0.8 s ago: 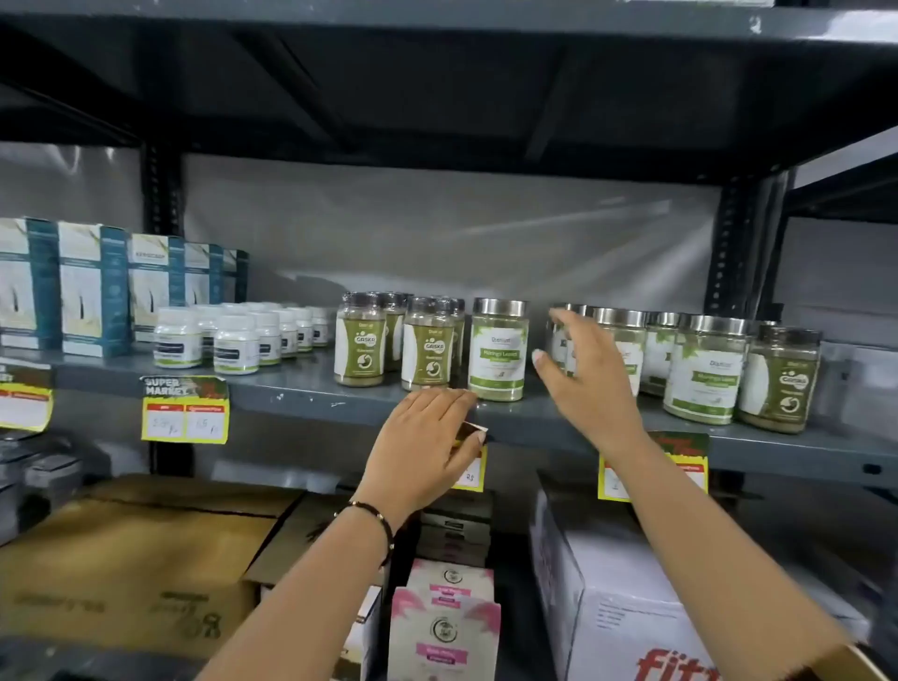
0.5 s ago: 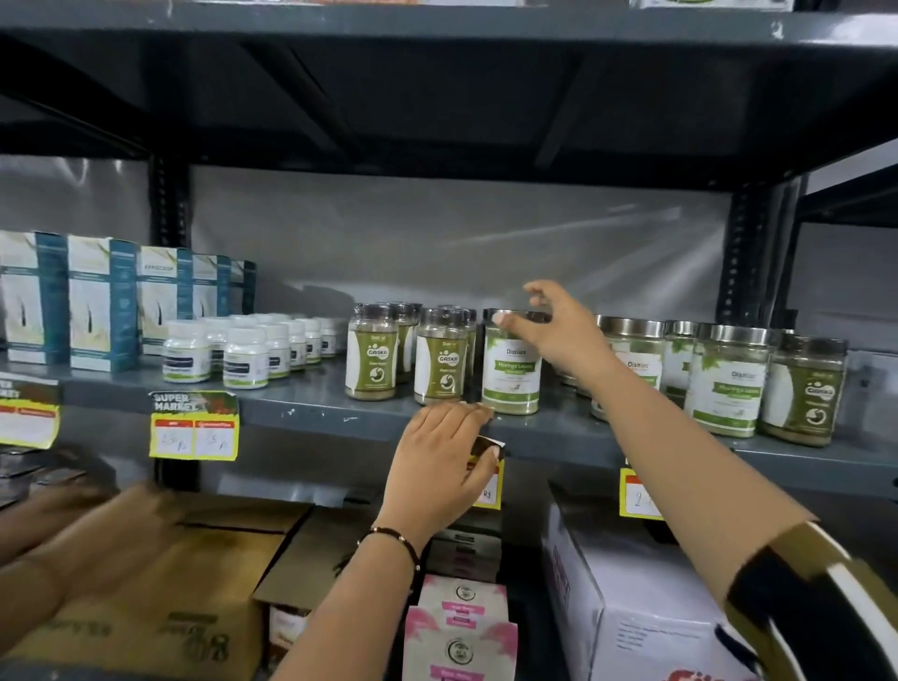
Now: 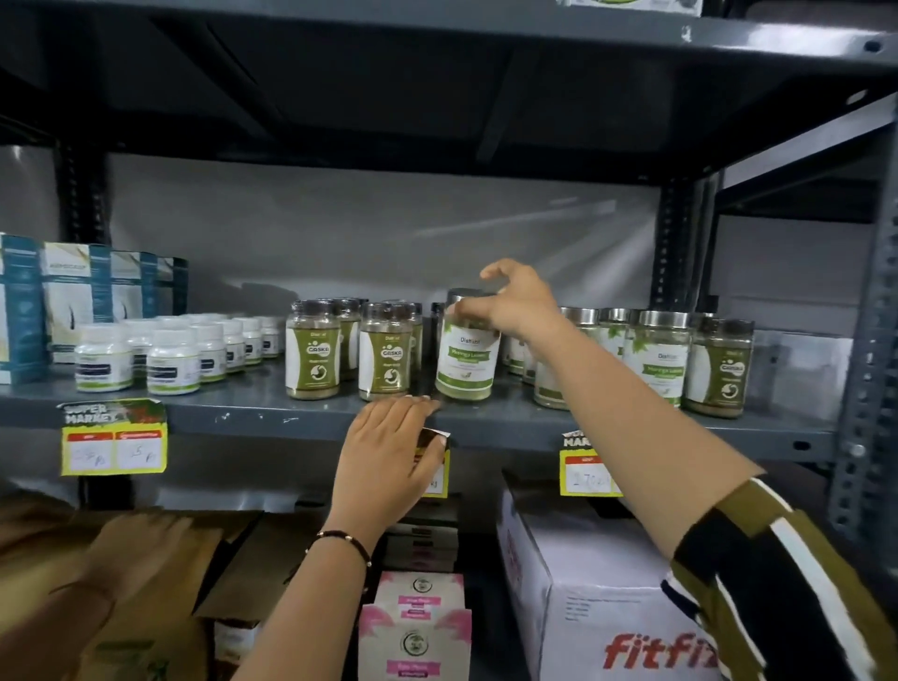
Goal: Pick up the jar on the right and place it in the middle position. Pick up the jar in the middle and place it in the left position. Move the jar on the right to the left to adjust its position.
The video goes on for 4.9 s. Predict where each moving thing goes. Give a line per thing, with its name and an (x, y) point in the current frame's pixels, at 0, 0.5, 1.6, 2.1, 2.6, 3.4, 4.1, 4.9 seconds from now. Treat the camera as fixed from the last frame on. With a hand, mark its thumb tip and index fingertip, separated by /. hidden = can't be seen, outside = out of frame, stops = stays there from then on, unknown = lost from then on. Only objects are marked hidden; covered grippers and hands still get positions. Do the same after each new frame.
silver-lidded moringa jar with white and green label: (469, 347) (766, 313) (777, 372) (777, 372) (777, 372) (777, 372) (737, 365) (728, 363)
dark-lidded olive green Gaska jar: (718, 366) (718, 366) (721, 365) (719, 349) (466, 352) (458, 354) stops
right hand: (446, 304)/(478, 276) (720, 257)/(753, 264) (714, 336)/(724, 325) (684, 307)/(719, 293) (445, 311)/(471, 300) (708, 334)/(750, 318) (703, 389)/(784, 366) (711, 391)/(764, 389)

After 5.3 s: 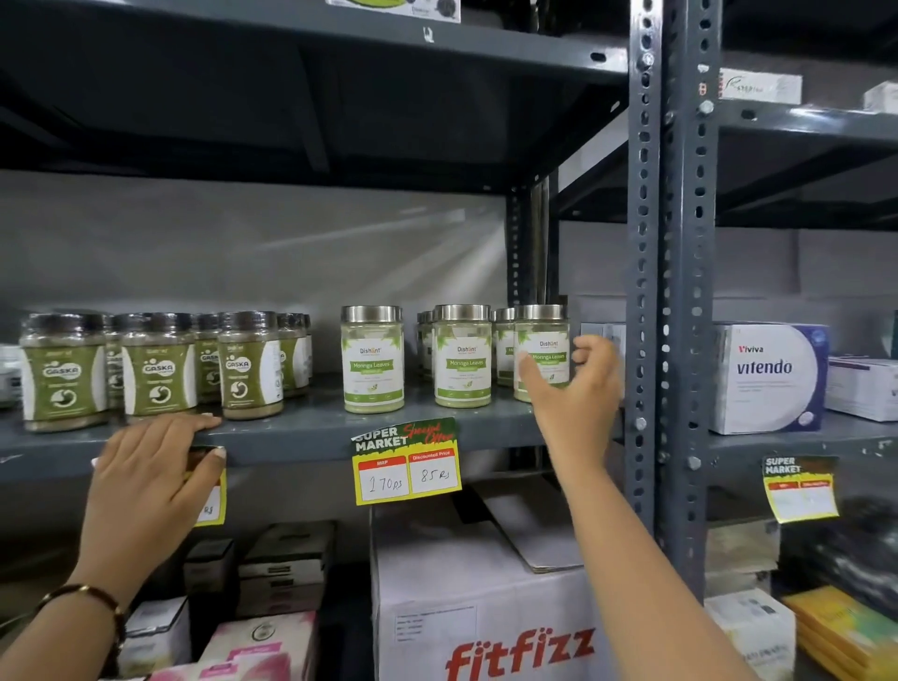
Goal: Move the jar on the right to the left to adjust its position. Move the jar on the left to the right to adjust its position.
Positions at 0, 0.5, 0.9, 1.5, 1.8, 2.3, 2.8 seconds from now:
right hand: (519, 352)/(571, 341) (442, 385)/(487, 380) (439, 387)/(486, 382) (329, 363)/(339, 345) (206, 390)/(266, 374) (215, 388)/(271, 387) (218, 391)/(263, 389)

